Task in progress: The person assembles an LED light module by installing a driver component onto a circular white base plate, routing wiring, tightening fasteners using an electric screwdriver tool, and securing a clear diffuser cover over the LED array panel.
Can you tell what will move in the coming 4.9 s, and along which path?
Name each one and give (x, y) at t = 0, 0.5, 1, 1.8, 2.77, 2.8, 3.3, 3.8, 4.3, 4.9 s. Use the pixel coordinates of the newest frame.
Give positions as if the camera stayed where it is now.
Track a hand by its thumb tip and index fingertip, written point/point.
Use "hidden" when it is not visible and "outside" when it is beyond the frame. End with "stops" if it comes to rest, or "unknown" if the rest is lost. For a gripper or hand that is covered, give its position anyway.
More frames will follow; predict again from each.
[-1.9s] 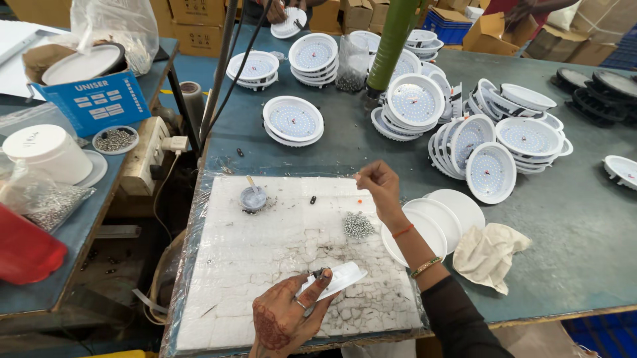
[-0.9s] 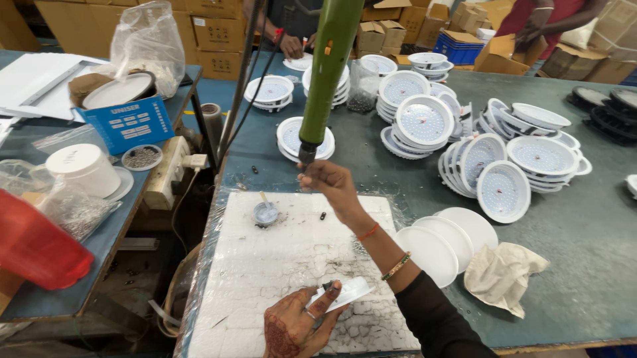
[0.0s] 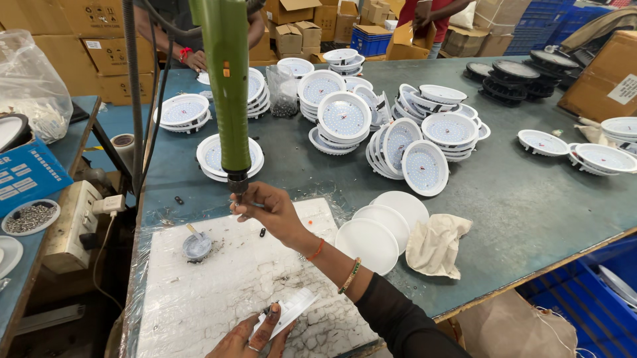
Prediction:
white round light housing with spring clips: (287, 312) (285, 313) (287, 311) (287, 312) (301, 300) stops
green electric screwdriver: (229, 89) (236, 89) (243, 83) (235, 85) (259, 82) (259, 83) (268, 81) (279, 74) (271, 75) (385, 158)
left hand: (283, 336)/(280, 301) (283, 333)/(276, 304) (285, 330)/(277, 303) (287, 324)/(282, 297) (300, 320)/(297, 291) (299, 320)/(296, 291) (300, 319)/(296, 290) (299, 319)/(293, 290) (303, 312)/(293, 283) (303, 314)/(295, 285)
right hand: (239, 209)/(237, 200) (253, 199)/(248, 201) (256, 194)/(247, 189) (253, 199)/(244, 184) (260, 197)/(253, 179) (261, 196)/(254, 179) (271, 194)/(261, 175) (282, 175)/(276, 157) (283, 73)/(247, 79) (416, 171)/(331, 212)

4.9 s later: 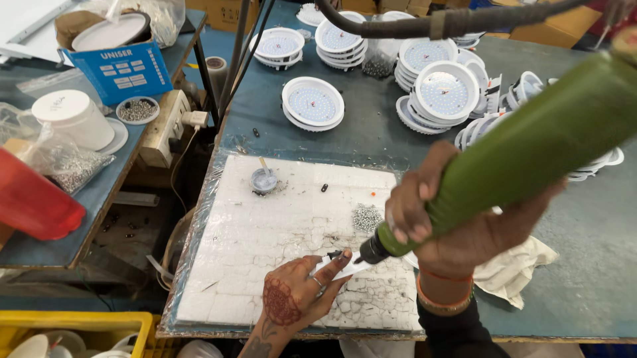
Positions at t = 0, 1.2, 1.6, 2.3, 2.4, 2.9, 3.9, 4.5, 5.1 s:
white round light housing with spring clips: (343, 266) (331, 278) (331, 270) (315, 270) (307, 267) (320, 280) (339, 282) (311, 291) (317, 284)
green electric screwdriver: (508, 154) (438, 211) (404, 221) (466, 93) (391, 79) stops
left hand: (346, 281)/(347, 253) (342, 292)/(348, 267) (344, 287)/(352, 260) (317, 279)/(279, 247) (303, 277)/(272, 257) (316, 291)/(296, 246) (337, 300)/(325, 245) (325, 310)/(332, 260) (337, 302)/(335, 266)
right hand: (561, 182)/(431, 197) (559, 231)/(432, 238) (515, 279)/(434, 262) (418, 214)/(412, 179) (373, 241)/(375, 213) (350, 292)/(354, 269) (341, 298)/(334, 261) (342, 282)/(336, 276) (345, 261)/(338, 269)

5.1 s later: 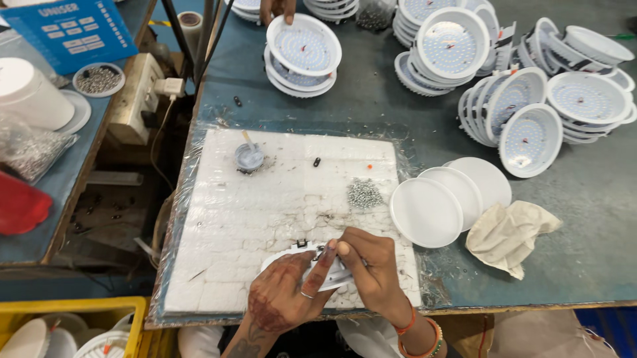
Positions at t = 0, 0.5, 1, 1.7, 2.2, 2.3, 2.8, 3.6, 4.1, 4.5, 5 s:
white round light housing with spring clips: (311, 266) (336, 259) (336, 255) (316, 251) (311, 258) (313, 255) (323, 257) (316, 251) (320, 238) (328, 245) (321, 247)
green electric screwdriver: (391, 22) (391, 22) (391, 22) (391, 22) (391, 22) (391, 22) (391, 22) (391, 22) outside hidden (388, 31)
left hand: (334, 282)/(330, 247) (335, 273)/(325, 241) (338, 268)/(327, 236) (326, 258)/(297, 221) (323, 258)/(295, 218) (323, 256)/(296, 216) (334, 261)/(310, 223) (325, 256)/(302, 224) (321, 251)/(303, 218) (326, 261)/(316, 230) (330, 260)/(313, 228)
right hand: (340, 242)/(333, 249) (374, 175)/(373, 174) (372, 176)/(372, 174) (345, 214)/(341, 205) (333, 226)/(334, 213) (335, 223)/(334, 211) (352, 203)/(352, 195) (323, 55)/(330, 30) (336, 37)/(338, 29) (334, 116)/(330, 108) (328, 209)/(323, 190)

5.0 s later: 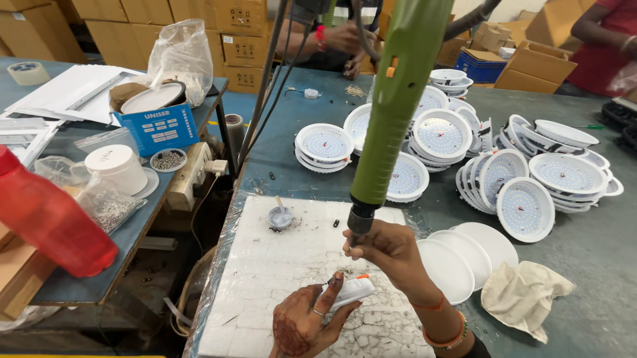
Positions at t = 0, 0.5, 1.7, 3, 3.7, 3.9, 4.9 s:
white round light housing with spring clips: (346, 292) (346, 291) (351, 290) (358, 296) stops
green electric screwdriver: (394, 104) (404, 96) (392, 83) (375, 96) (393, 89) (402, 86) (405, 66)
left hand: (354, 308)/(339, 271) (354, 307)/(338, 269) (357, 308)/(344, 270) (363, 312)/(354, 277) stops
right hand: (353, 251)/(348, 235) (370, 229)/(369, 215) (362, 209)/(360, 199) (338, 216)/(337, 199) (359, 207)/(358, 193) (372, 202)/(372, 193) (382, 165)/(385, 148)

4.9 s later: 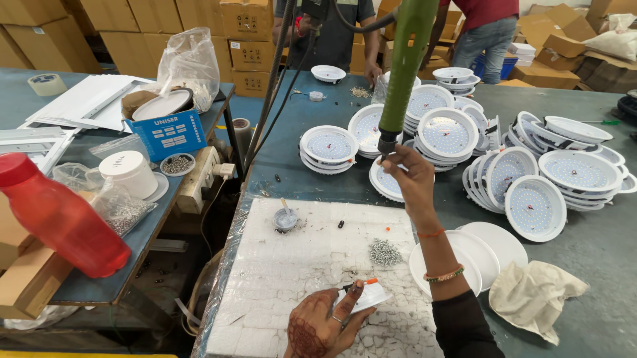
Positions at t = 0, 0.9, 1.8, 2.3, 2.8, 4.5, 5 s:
white round light housing with spring clips: (364, 296) (351, 295) (343, 301) (338, 300) (334, 300) outside outside
green electric screwdriver: (406, 65) (458, 128) (500, 249) (388, 230) (375, 174) hidden hidden
left hand: (369, 313)/(359, 279) (357, 311)/(342, 279) (366, 320)/(361, 288) (330, 314)/(338, 297) (331, 296)/(328, 276) outside outside
right hand: (384, 165)/(387, 148) (489, 139)/(411, 147) (535, 241)/(430, 243) (433, 237)/(369, 228) (449, 212)/(391, 203) unknown

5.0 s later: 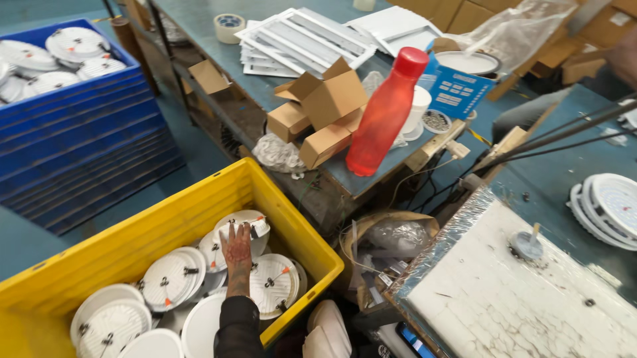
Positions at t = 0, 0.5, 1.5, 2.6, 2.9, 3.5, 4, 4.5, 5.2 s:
left hand: (247, 229)/(249, 211) (269, 247)/(269, 217) (460, 295)/(459, 279) (485, 308)/(475, 291) (482, 311)/(471, 294) (510, 331)/(493, 315) (490, 327)/(480, 308) outside/(564, 354) outside/(514, 334)

